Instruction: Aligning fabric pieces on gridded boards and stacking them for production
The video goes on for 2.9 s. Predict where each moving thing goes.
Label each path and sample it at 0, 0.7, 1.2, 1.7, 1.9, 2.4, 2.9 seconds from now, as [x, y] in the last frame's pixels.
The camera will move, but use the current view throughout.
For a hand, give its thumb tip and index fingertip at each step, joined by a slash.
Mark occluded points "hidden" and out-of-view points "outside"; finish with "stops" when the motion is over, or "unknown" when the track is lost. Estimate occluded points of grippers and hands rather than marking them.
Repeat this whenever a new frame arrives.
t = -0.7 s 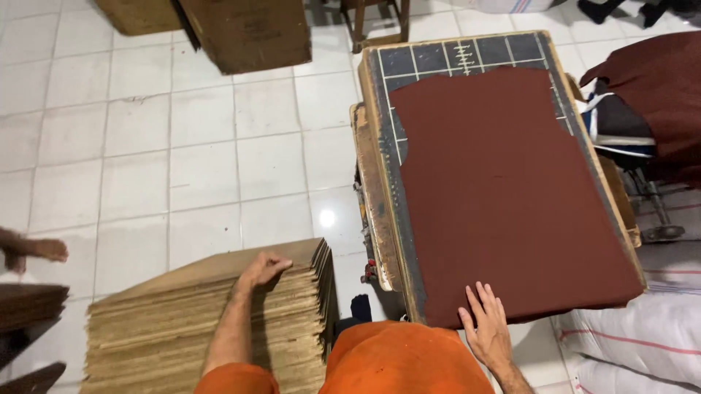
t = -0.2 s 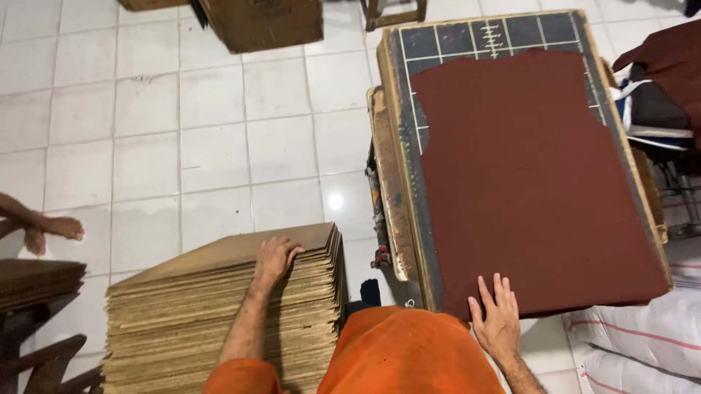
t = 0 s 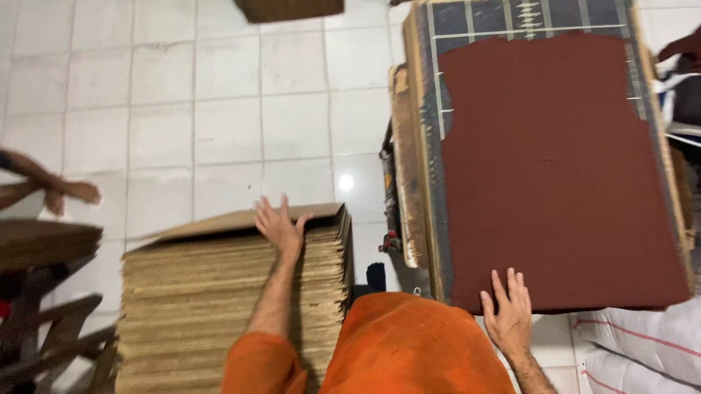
black gridded board with brown back: [235, 222] [245, 168] [393, 158] [673, 247] [607, 224] [503, 200] [504, 179]
left hand: [312, 213]/[278, 198] [267, 175]/[256, 170] [402, 300]/[401, 271] [507, 364]/[549, 356] [478, 346]/[468, 310] [356, 293]/[367, 302] [362, 288]/[363, 293]
right hand: [484, 296]/[494, 272] [546, 303]/[546, 284] [622, 271]/[577, 240] outside outside outside/[693, 231] [648, 265]/[642, 263]

